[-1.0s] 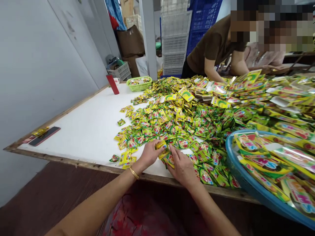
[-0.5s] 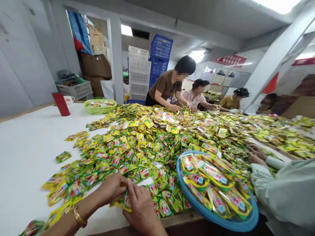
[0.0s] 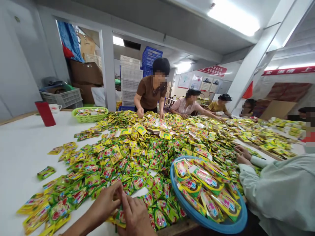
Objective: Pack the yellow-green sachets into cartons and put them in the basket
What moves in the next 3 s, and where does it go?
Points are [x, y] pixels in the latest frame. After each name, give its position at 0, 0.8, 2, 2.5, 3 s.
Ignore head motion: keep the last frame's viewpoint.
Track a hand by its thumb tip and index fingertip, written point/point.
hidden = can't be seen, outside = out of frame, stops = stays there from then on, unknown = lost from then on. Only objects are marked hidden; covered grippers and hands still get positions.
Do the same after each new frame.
left hand: [118, 200]/[119, 196] [116, 204]/[122, 194] [120, 207]/[127, 207] [102, 213]/[108, 206] [152, 221]/[158, 201]
right hand: [115, 226]/[120, 192] [118, 217]/[124, 190] unknown

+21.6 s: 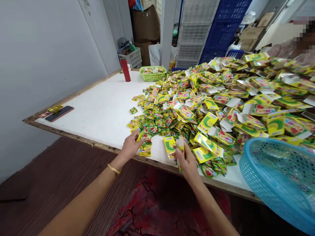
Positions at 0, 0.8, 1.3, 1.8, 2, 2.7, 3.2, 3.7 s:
yellow-green carton: [180, 153] [174, 158] [170, 151] [170, 151] [170, 150] [175, 152] stops
green sachet: hidden [166, 140] [158, 142] [156, 138] [160, 140] hidden hidden hidden
left hand: [146, 140]/[143, 140] [169, 138]/[169, 134] [165, 144]/[163, 143] [162, 138]/[160, 135] [165, 141]/[164, 136] [167, 148]/[162, 148] [168, 143]/[165, 146] [173, 145]/[173, 143]
right hand: [177, 149]/[176, 142] [174, 144]/[168, 144] [169, 152]/[173, 141] [171, 158]/[169, 142] [169, 156]/[170, 142] [169, 158]/[170, 143] [170, 157]/[172, 143] [171, 155]/[177, 141]

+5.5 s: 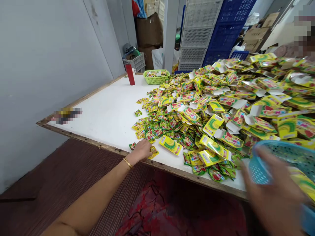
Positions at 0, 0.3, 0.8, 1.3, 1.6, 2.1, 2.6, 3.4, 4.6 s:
yellow-green carton: [170, 145] [167, 144] [181, 150] [172, 151] [170, 151] [165, 152] [167, 152] [168, 151] [173, 154]
yellow sachet: [153, 152] [154, 134] [159, 130] [158, 147] [159, 147] [154, 145] [161, 144] hidden hidden
left hand: [151, 152]/[150, 150] [155, 134]/[154, 134] [160, 133]/[161, 129] [162, 150]/[159, 145] [161, 150]/[160, 145] [158, 146]/[155, 142] [164, 146]/[164, 144] [171, 141]/[170, 145] [168, 146]/[172, 145]

